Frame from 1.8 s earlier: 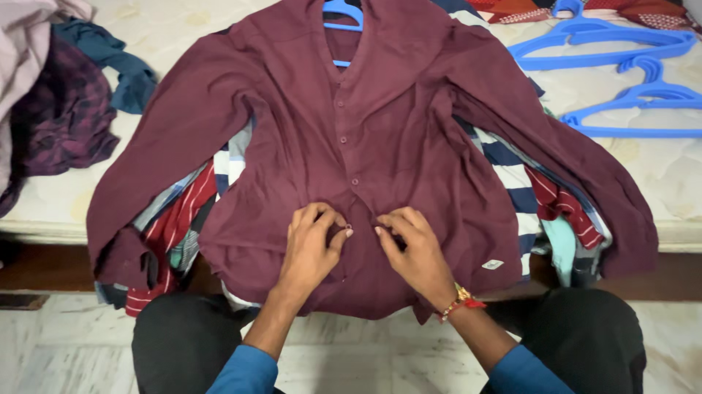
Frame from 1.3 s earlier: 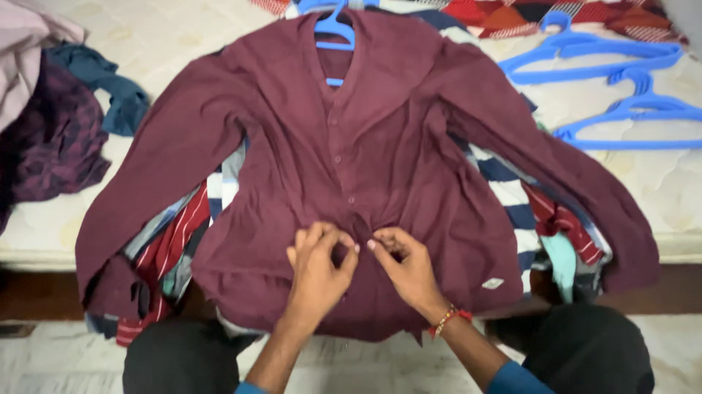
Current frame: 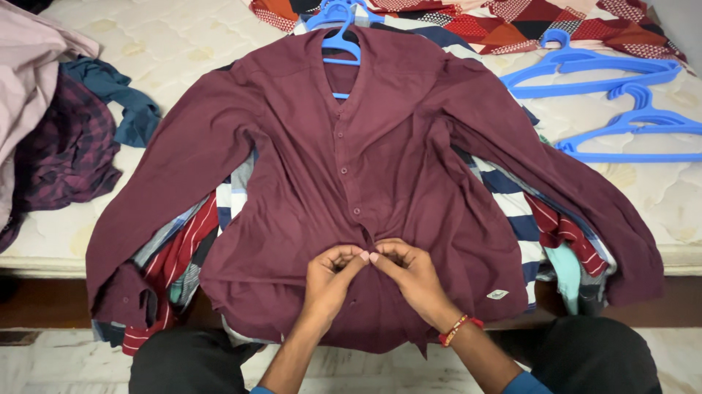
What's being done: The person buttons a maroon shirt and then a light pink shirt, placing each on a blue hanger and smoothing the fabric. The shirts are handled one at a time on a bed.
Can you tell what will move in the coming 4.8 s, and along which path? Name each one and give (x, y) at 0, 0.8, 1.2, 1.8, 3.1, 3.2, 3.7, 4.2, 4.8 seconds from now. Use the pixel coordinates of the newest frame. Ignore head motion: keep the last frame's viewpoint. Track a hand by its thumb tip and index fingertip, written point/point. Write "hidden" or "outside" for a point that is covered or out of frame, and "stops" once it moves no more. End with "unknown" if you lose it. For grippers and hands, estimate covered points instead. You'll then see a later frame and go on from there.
maroon button-up shirt: (353, 188) (357, 192) (355, 192) (351, 195) (359, 188) (361, 187) (366, 190) stops
left hand: (365, 256)/(365, 253) (365, 255)/(369, 253) (365, 253)/(368, 260) (363, 253)/(355, 260) (348, 175)/(345, 162) (348, 181)/(345, 170) (356, 182)/(350, 184) (360, 198)/(363, 195) (359, 199)/(363, 198)
right hand: (375, 258)/(371, 254) (375, 261)/(375, 254) (371, 266)/(373, 263) (379, 259)/(374, 258) (370, 204)/(371, 189) (361, 195)/(365, 174) (377, 191)/(377, 186) (376, 195)/(375, 189) (380, 195)/(371, 195)

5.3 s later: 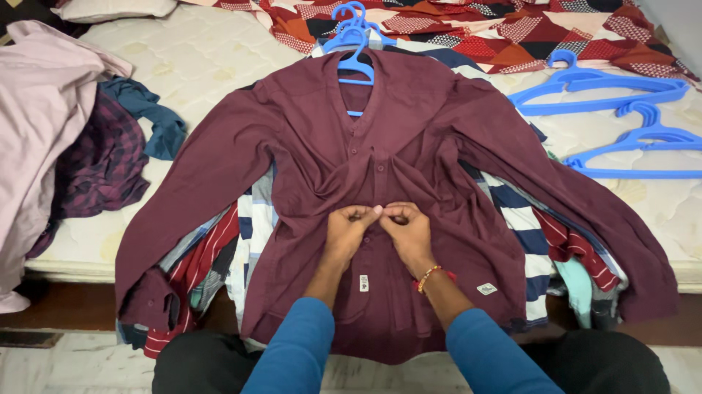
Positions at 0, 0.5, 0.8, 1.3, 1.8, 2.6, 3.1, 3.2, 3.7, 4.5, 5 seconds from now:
left hand: (377, 210)/(376, 216) (374, 211)/(373, 216) (375, 214)/(373, 217) (375, 220)/(373, 219) (365, 253)/(363, 239) (370, 254)/(367, 254) (369, 256)/(370, 253) (370, 255)/(370, 254) (370, 255)/(371, 254) (372, 253)/(368, 259) (366, 254)/(365, 256)
right hand: (381, 215)/(383, 213) (380, 219)/(381, 216) (384, 218)/(383, 215) (386, 218)/(383, 217) (396, 246)/(395, 237) (386, 256)/(393, 253) (377, 261)/(384, 258) (377, 261)/(384, 258) (380, 261)/(378, 256) stops

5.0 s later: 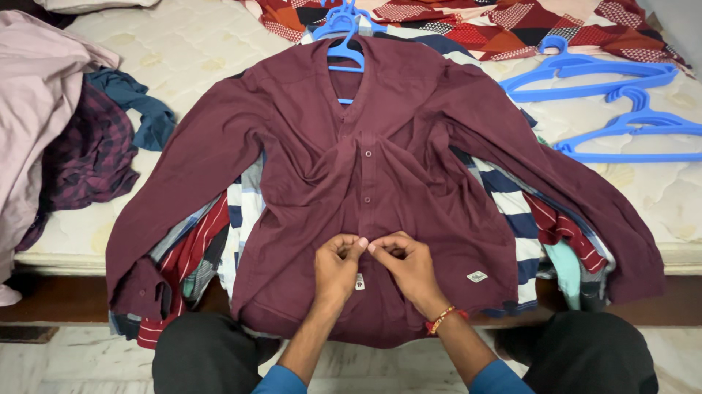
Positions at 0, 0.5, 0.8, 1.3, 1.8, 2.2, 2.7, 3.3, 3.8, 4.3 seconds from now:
maroon button-up shirt: (367, 197) (368, 196) (369, 197) (369, 192) (369, 192) (366, 189) (360, 222) (355, 201) (356, 194) (353, 183)
blue plastic hanger: (346, 60) (346, 60) (346, 60) (346, 60) (346, 60) (341, 44) (345, 86) (349, 83) (356, 86) (350, 71)
left hand: (362, 240)/(361, 242) (370, 238)/(367, 237) (364, 246)/(361, 241) (351, 233)/(352, 234) (351, 168)/(340, 146) (302, 192)/(304, 169) (316, 256)/(310, 219) (327, 134)/(324, 102) (343, 90)/(348, 55) (336, 75)/(339, 40)
right hand: (372, 249)/(372, 246) (381, 243)/(376, 243) (381, 243)/(375, 242) (387, 248)/(381, 249) (406, 162)/(409, 149) (420, 178)/(427, 173) (438, 246)/(439, 222) (374, 110)/(383, 90) (382, 107)/(389, 76) (389, 82)/(407, 55)

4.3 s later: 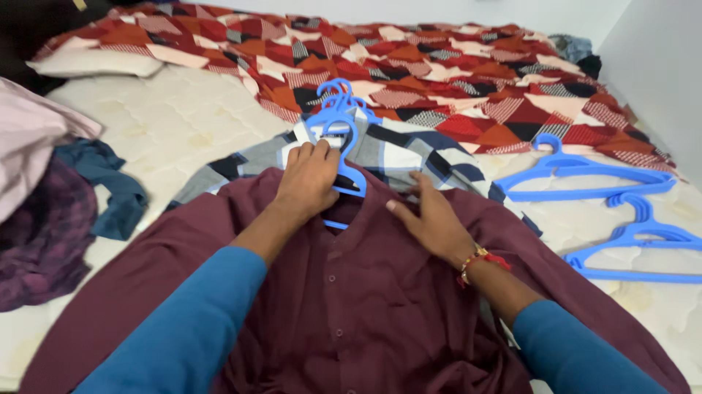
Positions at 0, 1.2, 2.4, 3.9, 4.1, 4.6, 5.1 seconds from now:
maroon button-up shirt: (346, 323) hidden outside outside outside hidden outside
blue plastic hanger: (347, 181) (547, 48) (656, 40) hidden outside outside outside

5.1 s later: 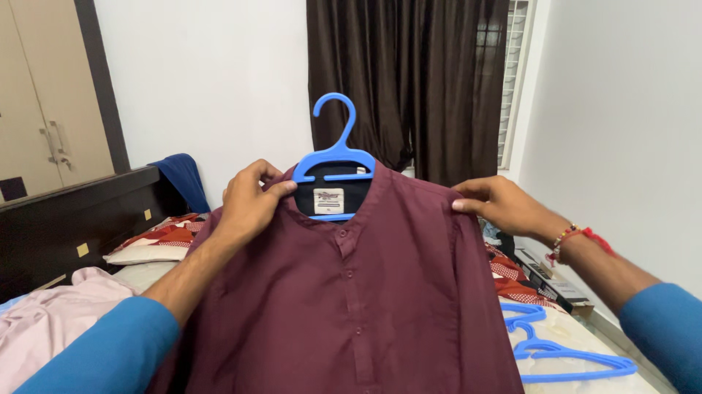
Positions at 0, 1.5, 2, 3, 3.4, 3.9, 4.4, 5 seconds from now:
maroon button-up shirt: (353, 317) (367, 319) (346, 324) (349, 305) (369, 267) (351, 257) (342, 253) (354, 267)
blue plastic hanger: (336, 166) (353, 173) (349, 177) (360, 153) (370, 110) (349, 133) (345, 97) (345, 143)
left hand: (291, 185)/(278, 182) (257, 225)/(265, 220) (245, 217)/(256, 214) (217, 169)/(222, 202) (206, 176)/(205, 188) (252, 181)/(230, 192) (233, 151)/(229, 166) (214, 195)/(233, 203)
right hand: (456, 203)/(448, 195) (482, 211)/(475, 203) (456, 231)/(434, 198) (431, 189)/(461, 197) (455, 145)/(487, 156) (438, 162)/(463, 172) (476, 150)/(472, 143) (499, 167)/(472, 179)

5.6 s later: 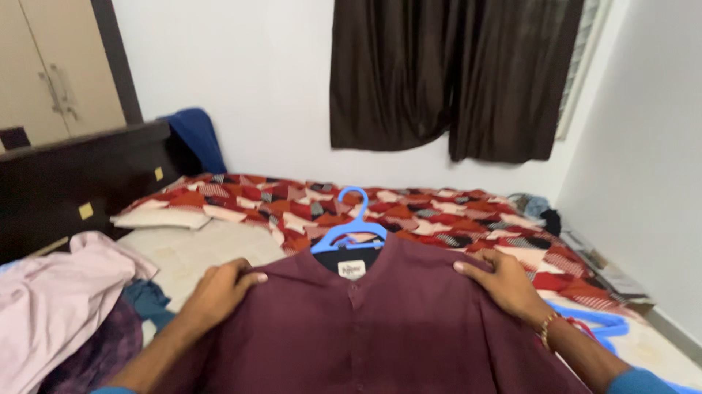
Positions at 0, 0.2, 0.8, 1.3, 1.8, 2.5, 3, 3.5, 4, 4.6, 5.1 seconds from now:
maroon button-up shirt: (355, 339) (353, 352) (348, 335) (349, 340) (338, 348) outside outside outside outside outside outside
blue plastic hanger: (352, 235) (349, 268) (339, 249) (343, 253) (338, 264) stops
left hand: (264, 275)/(250, 274) (273, 308)/(265, 304) (286, 278)/(276, 264) (290, 292)/(277, 267) (238, 339)/(226, 318) outside outside outside outside outside outside
right hand: (460, 267)/(473, 269) (445, 296)/(454, 299) (411, 253)/(418, 254) (407, 281)/(422, 266) (388, 315)/(379, 290) outside outside outside outside outside outside

